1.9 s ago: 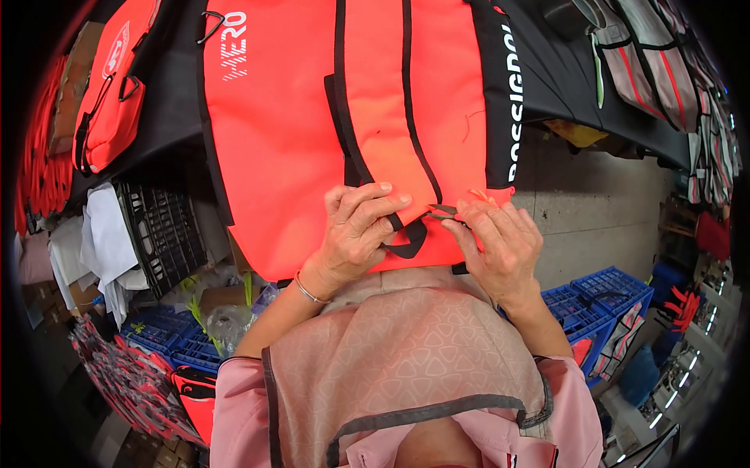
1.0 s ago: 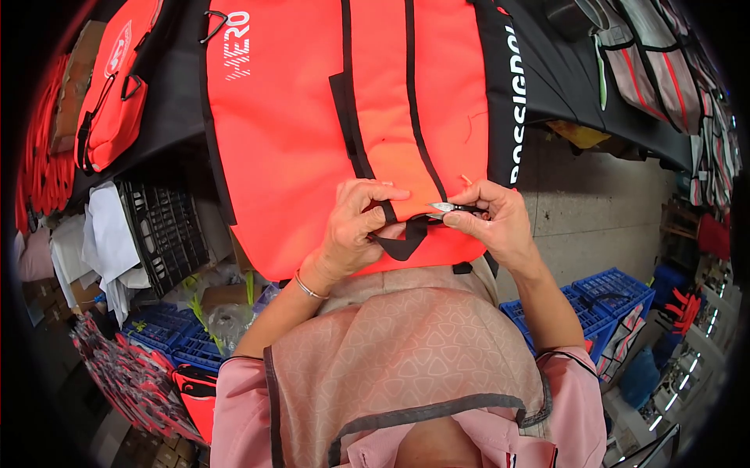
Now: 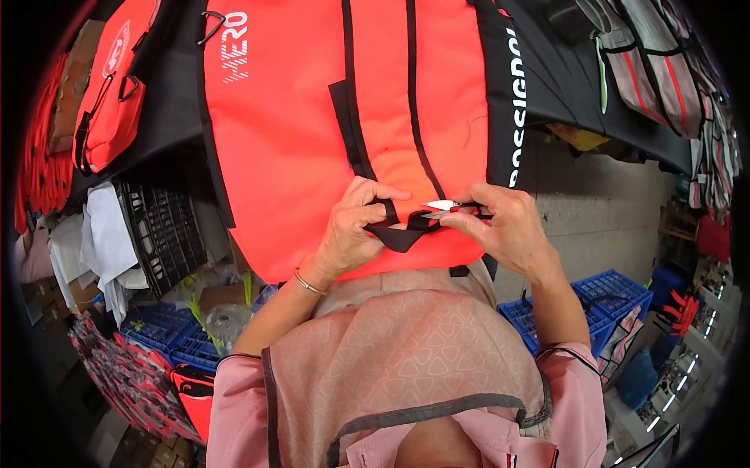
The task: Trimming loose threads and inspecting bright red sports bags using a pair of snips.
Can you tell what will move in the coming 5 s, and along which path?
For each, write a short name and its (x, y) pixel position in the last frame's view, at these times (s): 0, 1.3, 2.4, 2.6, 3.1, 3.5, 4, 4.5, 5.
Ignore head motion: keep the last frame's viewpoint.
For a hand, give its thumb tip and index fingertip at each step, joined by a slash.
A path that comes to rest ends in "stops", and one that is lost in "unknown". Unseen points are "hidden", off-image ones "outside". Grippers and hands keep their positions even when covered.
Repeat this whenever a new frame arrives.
black thread snips: (457, 209) (486, 195) (451, 210) (449, 207) (466, 185) (458, 223) (436, 224) (455, 246) (448, 234)
left hand: (400, 230)/(378, 226) (408, 211)/(409, 200) (416, 199)/(416, 193) (417, 195)/(417, 191) (413, 175)/(416, 180) (421, 185)/(419, 192) (420, 192)/(419, 195) (418, 200)/(420, 191) (415, 201)/(418, 194)
right hand: (448, 219)/(463, 207) (461, 204)/(475, 183) (452, 224)/(464, 206) (452, 221)/(462, 206) (455, 196)/(467, 180) (461, 210)/(449, 189) (444, 211)/(440, 204) (438, 240)/(438, 239) (459, 224)/(442, 210)

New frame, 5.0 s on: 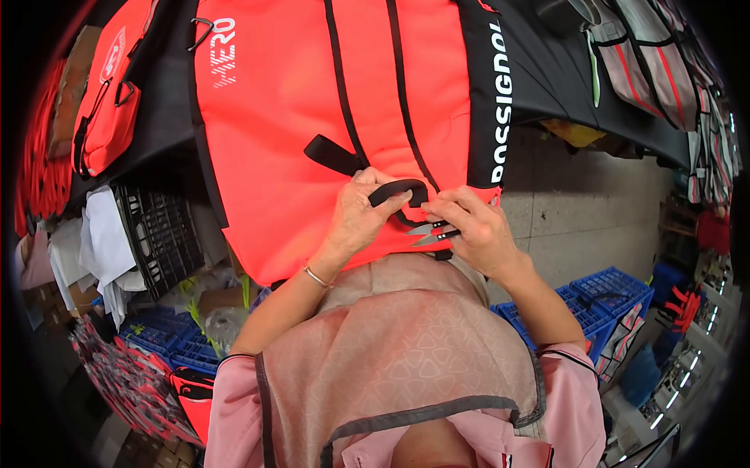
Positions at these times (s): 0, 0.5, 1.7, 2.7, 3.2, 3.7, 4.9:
black thread snips: (437, 232) (416, 228) (424, 218) (451, 220) (448, 198) (442, 194) (452, 215)
left hand: (405, 200)/(407, 192) (403, 173)/(404, 174) (406, 182)/(405, 178) (402, 173)/(394, 179) (406, 178)/(400, 182) (406, 178)/(403, 180) (407, 205)/(403, 201)
right hand: (449, 222)/(430, 208) (421, 205)/(420, 195) (438, 204)/(423, 194) (435, 232)/(433, 210) (450, 210)/(458, 192) (451, 205)/(456, 186) (461, 222)/(467, 205)

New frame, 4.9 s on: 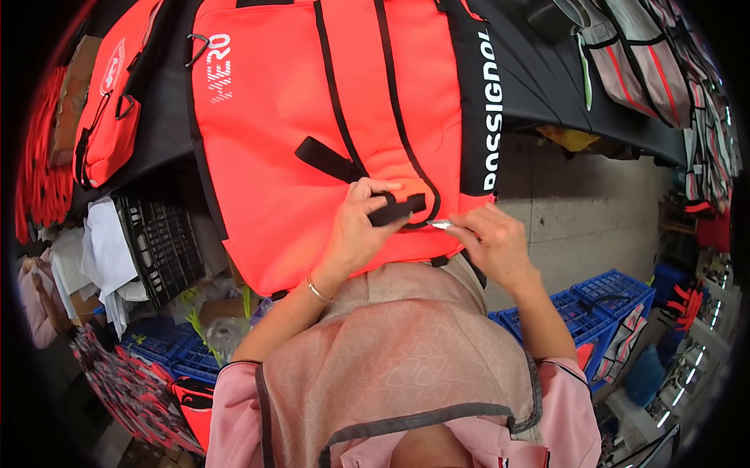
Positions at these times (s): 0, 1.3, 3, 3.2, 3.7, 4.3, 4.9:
red Rossignol backpack: (335, 136) (340, 141) (342, 134) (335, 124) (335, 120) (339, 110) (335, 109)
black thread snips: (448, 225) (452, 210) (454, 232) (530, 180) (339, 42) (380, 78) (324, 3)
left hand: (402, 215)/(399, 211) (385, 284)/(381, 248) (432, 239)/(428, 233) (445, 265)/(448, 259) (275, 104)/(253, 68) outside outside/(253, 6)
right hand: (457, 231)/(462, 215) (422, 223)/(424, 218) (457, 239)/(471, 234) (511, 185)/(534, 166) (348, 42)/(343, 34) (381, 73)/(363, 62) (311, 20)/outside

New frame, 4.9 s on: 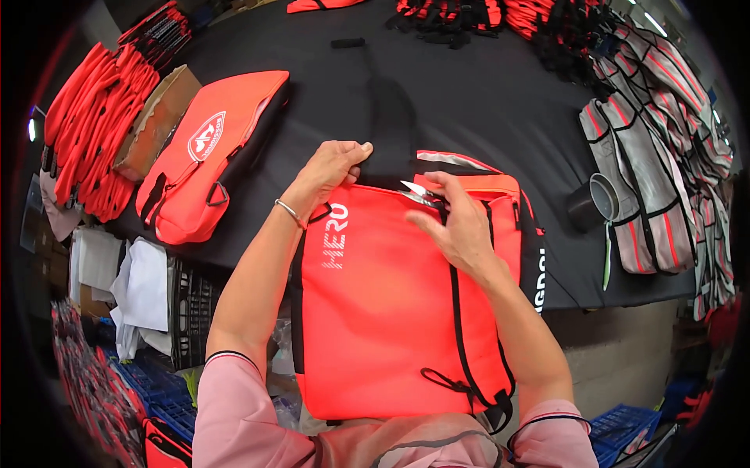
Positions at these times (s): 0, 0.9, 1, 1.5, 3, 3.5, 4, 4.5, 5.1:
red Rossignol backpack: (410, 287) (407, 285) (408, 285) (408, 284) (435, 314) (430, 310) (406, 304) (414, 303) (412, 306)
black thread snips: (427, 197) (377, 179) (377, 177) (377, 178) (432, 261) (444, 300) (464, 349) (438, 357) (440, 366)
left hand: (373, 144)/(363, 165) (373, 154)/(372, 175) (373, 156)/(372, 176) (370, 152)/(367, 171) (359, 304)/(368, 277) (409, 359)/(413, 334) (407, 356)/(410, 342) (407, 358)/(415, 346) (405, 369)/(413, 358)
right hand: (414, 211)/(430, 190) (383, 181)/(392, 173) (383, 180)/(394, 172) (380, 181)/(391, 173) (420, 260)/(424, 244) (415, 320)/(416, 319) (456, 353)/(459, 337) (438, 363)/(448, 352) (441, 369)/(446, 364)

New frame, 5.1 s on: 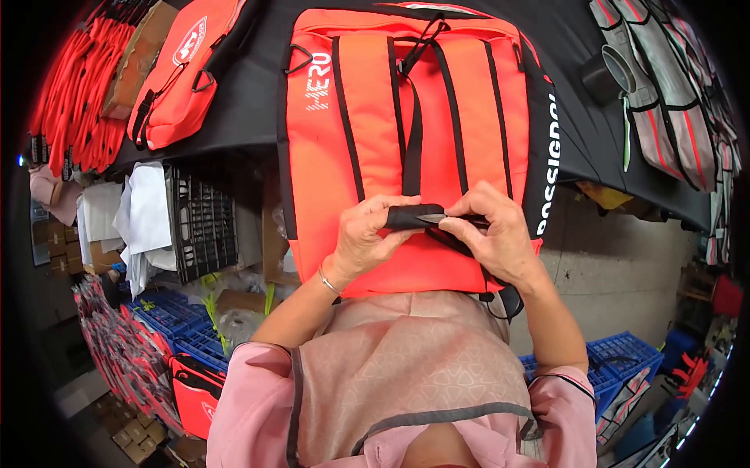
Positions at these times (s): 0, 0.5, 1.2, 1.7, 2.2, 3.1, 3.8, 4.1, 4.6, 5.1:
red Rossignol backpack: (412, 152) (406, 163) (411, 164) (412, 171) (413, 163) (411, 167) stops
black thread snips: (448, 219) (425, 256) (454, 230) (450, 218) (464, 224) (469, 252) (456, 268) stops
left hand: (410, 229)/(417, 212) (367, 270)/(365, 252) (417, 286)/(420, 263) (405, 264)/(422, 257) (395, 227)/(398, 237) (423, 273)/(432, 255) (411, 269)/(426, 259) (411, 267)/(427, 258) stops
right hand: (450, 223)/(455, 217) (418, 256)/(412, 243) (433, 236)/(446, 246) (428, 229)/(433, 238) (444, 226)/(447, 235) (463, 261)/(476, 245) (459, 278)/(469, 263) stops

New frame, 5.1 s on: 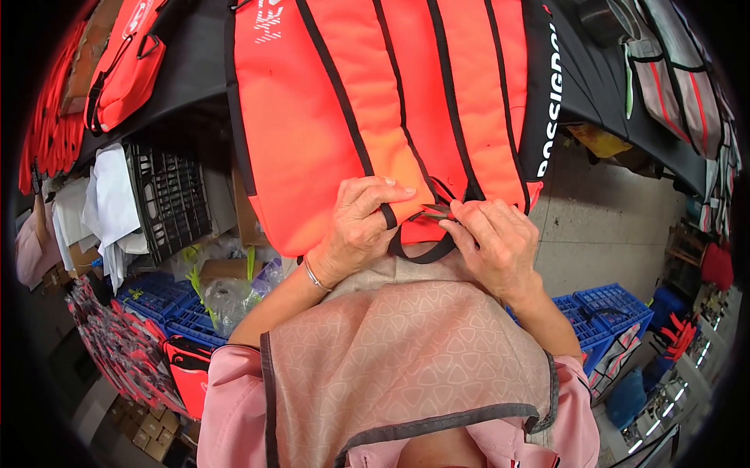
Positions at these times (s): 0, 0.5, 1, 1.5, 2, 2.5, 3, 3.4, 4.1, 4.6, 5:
black thread snips: (444, 212) (448, 213) (455, 207) (450, 207) (449, 205) (427, 191) (426, 189) (449, 193) (463, 193) (476, 205) (465, 205)
left hand: (398, 217)/(412, 204) (402, 220)/(414, 205) (407, 219)/(418, 201) (407, 219)/(416, 202) (407, 218)/(417, 201) (401, 207)/(407, 190) (400, 205)/(406, 188) (399, 206)/(405, 192) (401, 208)/(406, 196) (419, 214)/(423, 194) (410, 202)/(424, 192)
right hand: (448, 224)/(458, 209) (443, 225)/(452, 211) (452, 219)/(464, 199) (446, 219)/(458, 201) (446, 217)/(458, 202) (437, 199)/(440, 190) (433, 200)/(438, 189) (440, 201)/(450, 187) (445, 193)/(448, 192) (452, 207)/(453, 187) (456, 208)/(452, 191)

